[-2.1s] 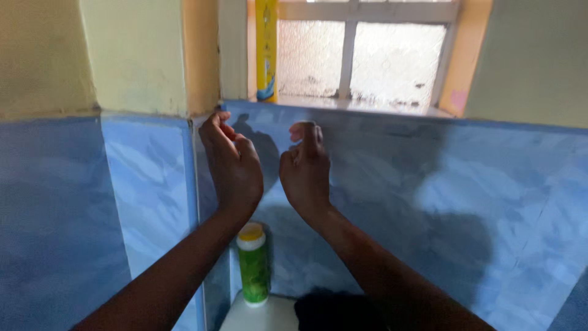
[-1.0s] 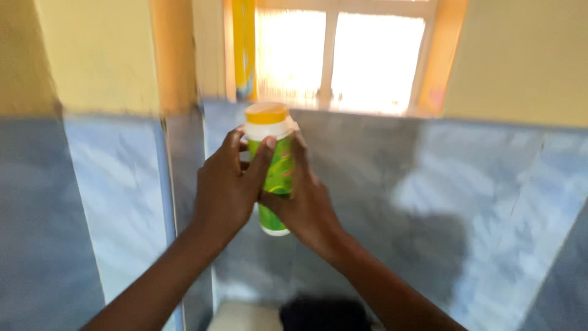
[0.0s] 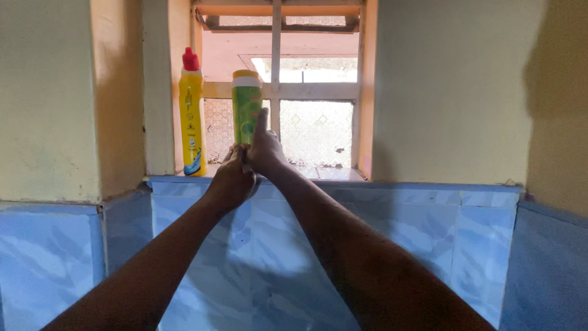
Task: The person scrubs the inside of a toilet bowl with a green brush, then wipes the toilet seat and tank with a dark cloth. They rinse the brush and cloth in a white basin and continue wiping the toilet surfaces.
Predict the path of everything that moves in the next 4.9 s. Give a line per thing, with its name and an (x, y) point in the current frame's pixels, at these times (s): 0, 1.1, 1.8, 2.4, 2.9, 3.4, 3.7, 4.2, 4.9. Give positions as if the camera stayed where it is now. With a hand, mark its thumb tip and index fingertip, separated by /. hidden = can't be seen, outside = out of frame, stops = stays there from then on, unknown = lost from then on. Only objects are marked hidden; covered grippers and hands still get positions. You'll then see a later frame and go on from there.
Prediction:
green bottle with yellow cap: (247, 120) (250, 153) hidden hidden hidden hidden hidden hidden hidden
left hand: (252, 172)/(248, 153) outside outside outside outside outside outside outside outside
right hand: (243, 145)/(269, 106) outside outside outside outside outside outside outside outside

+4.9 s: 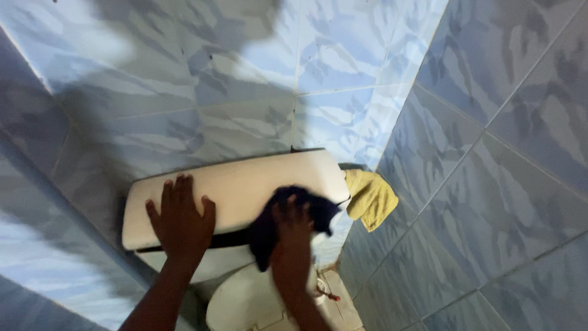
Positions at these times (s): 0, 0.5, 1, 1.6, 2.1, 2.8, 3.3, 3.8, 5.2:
dark navy cloth: (290, 217) (306, 216) (321, 170) (276, 184) (328, 181) (239, 194) (213, 198) (182, 206) (296, 178)
left hand: (205, 200)/(186, 179) (211, 208)/(192, 185) (210, 208)/(191, 183) (209, 207)/(192, 184) (210, 209)/(191, 183) (185, 199)/(176, 175) (147, 233)/(137, 212) (136, 254)/(133, 226) (206, 214)/(173, 181)
right hand: (280, 237)/(276, 206) (286, 220)/(320, 197) (307, 161)/(326, 151) (254, 193)/(258, 168) (319, 172)/(339, 163) (192, 203)/(197, 191) (150, 223)/(161, 187) (138, 224)/(128, 212) (288, 170)/(290, 156)

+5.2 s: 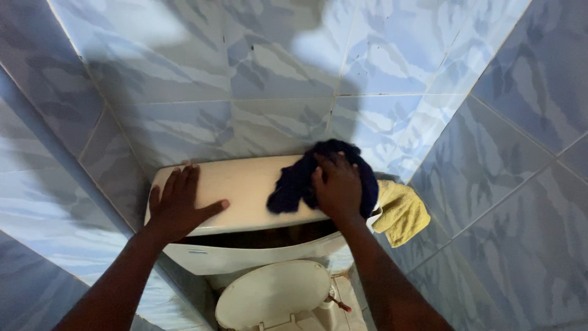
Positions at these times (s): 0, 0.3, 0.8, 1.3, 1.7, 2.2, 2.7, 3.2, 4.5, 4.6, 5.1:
dark navy cloth: (323, 179) (347, 175) (290, 197) (339, 168) (361, 184) (338, 225) (263, 244) (190, 260) (344, 259) (350, 255) (359, 179)
left hand: (225, 206)/(194, 167) (226, 216)/(192, 168) (225, 218)/(194, 170) (225, 215)/(194, 170) (223, 215)/(193, 169) (223, 208)/(190, 161) (218, 275)/(230, 271) (191, 247)/(206, 241) (346, 266)/(356, 269) (359, 273)/(367, 277) (335, 226)/(344, 229)
right hand: (315, 169)/(318, 154) (346, 159)/(364, 155) (230, 200)/(262, 165) (315, 165)/(335, 149) (364, 184)/(377, 179) (339, 220)/(356, 226) (261, 239)/(263, 244) (204, 261)/(198, 255) (378, 217)/(361, 212) (382, 210)/(365, 206) (331, 181)/(330, 166)

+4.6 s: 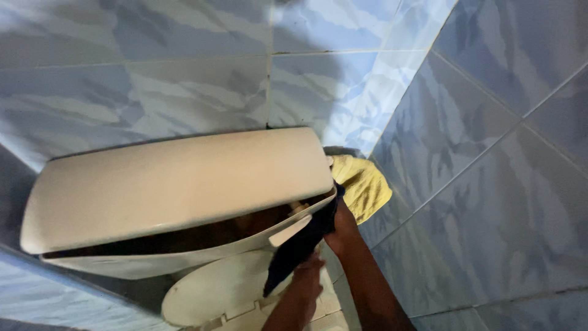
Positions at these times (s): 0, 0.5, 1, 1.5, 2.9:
dark navy cloth: (303, 241) (305, 159) (234, 166) (200, 177) (184, 164)
left hand: (316, 257)/(325, 260) (274, 216)/(289, 217) (122, 187)/(129, 151) (138, 193)/(114, 153) (134, 189)/(113, 146)
right hand: (336, 191)/(319, 187) (272, 163)/(272, 145) (143, 176)/(138, 170) (228, 202)/(217, 164) (213, 159)/(223, 122)

